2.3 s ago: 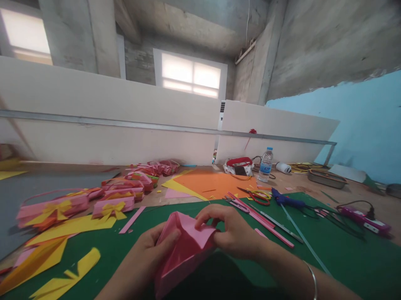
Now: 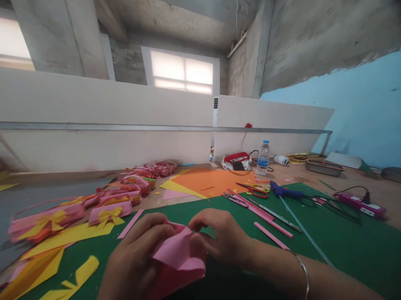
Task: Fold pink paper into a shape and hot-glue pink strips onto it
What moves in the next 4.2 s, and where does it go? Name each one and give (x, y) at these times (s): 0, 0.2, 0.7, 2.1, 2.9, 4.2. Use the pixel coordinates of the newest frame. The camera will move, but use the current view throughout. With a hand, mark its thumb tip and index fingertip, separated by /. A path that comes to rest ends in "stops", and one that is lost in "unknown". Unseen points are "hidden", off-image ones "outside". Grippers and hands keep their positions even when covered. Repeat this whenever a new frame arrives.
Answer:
pink folded paper: (177, 257) (182, 259) (185, 251) (183, 260) (178, 247) (187, 250)
left hand: (168, 243)/(180, 237) (174, 248)/(180, 241) (170, 246)/(184, 233) (181, 242)/(182, 234) (148, 214)/(167, 199) (172, 255)/(181, 246)
right hand: (195, 237)/(190, 237) (194, 238)/(188, 241) (199, 232)/(193, 233) (192, 237)/(185, 236) (195, 228)/(195, 225) (207, 241)/(211, 237)

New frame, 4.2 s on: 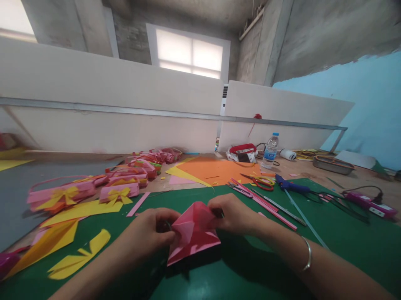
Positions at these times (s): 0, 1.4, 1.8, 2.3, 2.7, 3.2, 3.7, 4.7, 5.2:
pink folded paper: (194, 232) (196, 216) (192, 219) (193, 219) (187, 212) (187, 214) (206, 194) (189, 213) (191, 211)
left hand: (179, 235)/(187, 228) (175, 204)/(169, 197) (187, 237)/(191, 209) (186, 229)/(188, 227) (185, 229)/(180, 231) (191, 230)/(186, 232) (176, 205)/(173, 202) (205, 239)/(205, 222) (204, 236)/(201, 224)
right hand: (212, 226)/(217, 223) (214, 222)/(206, 219) (205, 221)/(208, 218) (208, 220)/(208, 222) (190, 252)/(193, 243) (199, 240)/(197, 243) (212, 199)/(210, 198) (196, 228)/(192, 226) unknown

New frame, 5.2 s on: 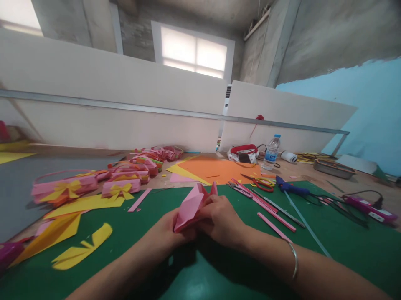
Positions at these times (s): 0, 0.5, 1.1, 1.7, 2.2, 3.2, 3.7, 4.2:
pink folded paper: (192, 208) (191, 208) (190, 220) (189, 223) (192, 224) (192, 199) (195, 204) (195, 209)

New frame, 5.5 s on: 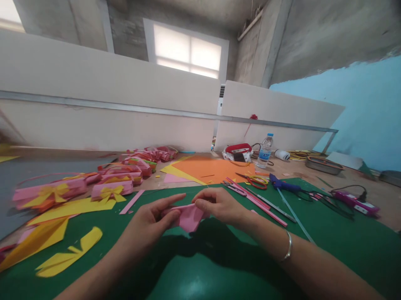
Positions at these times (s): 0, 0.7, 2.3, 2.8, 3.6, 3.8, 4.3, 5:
pink folded paper: (189, 217) (190, 216) (188, 208) (186, 211) (185, 207) (186, 208) (184, 217) (189, 225)
left hand: (186, 210)/(186, 197) (190, 211)/(195, 208) unknown
right hand: (195, 206)/(192, 207) (194, 207)/(191, 211) (200, 201)/(192, 191) (201, 197)/(194, 190) (199, 199)/(195, 191) (202, 199)/(196, 196) (209, 205)/(195, 205) (188, 214)/(199, 227)

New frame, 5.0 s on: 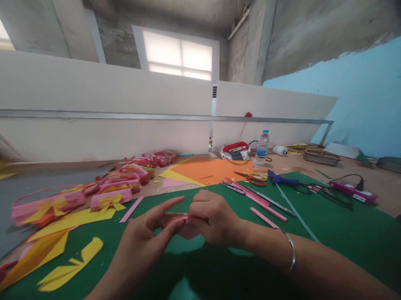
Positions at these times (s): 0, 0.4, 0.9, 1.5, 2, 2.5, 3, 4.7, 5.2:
pink folded paper: (187, 228) (183, 218) (182, 219) (187, 210) (188, 218) (177, 209) (185, 206) (179, 235) (163, 250)
blue hot glue gun: (281, 180) (281, 180) (281, 180) (281, 180) (281, 180) (281, 180) (281, 180) (281, 180) (271, 175)
left hand: (188, 220)/(184, 201) (178, 210)/(177, 198) (176, 215)/(175, 200) (172, 202)/(176, 196) (187, 216)/(188, 210) (171, 199)/(169, 197) (176, 209)/(169, 202) (164, 219)/(175, 214) (154, 221)/(159, 224)
right hand: (185, 217)/(197, 229) (196, 209)/(204, 215) (190, 212)/(189, 215) (197, 206)/(191, 207) (195, 219)/(190, 222) (186, 232)/(180, 195) (199, 204)/(193, 202) (203, 208)/(198, 197) unknown

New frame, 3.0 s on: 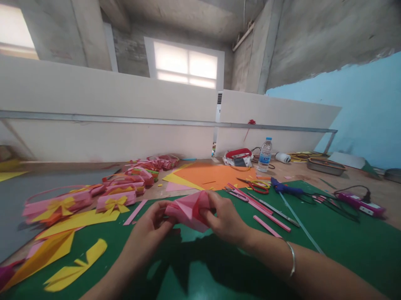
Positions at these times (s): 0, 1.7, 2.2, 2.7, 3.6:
pink folded paper: (189, 211) (182, 241) (166, 254) (161, 272) (165, 274)
blue hot glue gun: (284, 188) (284, 188) (273, 182) (262, 175) (186, 230)
left hand: (181, 213)/(174, 206) (168, 223)/(178, 219) (159, 225)/(164, 227) (157, 227)/(163, 235) (159, 239)/(164, 236)

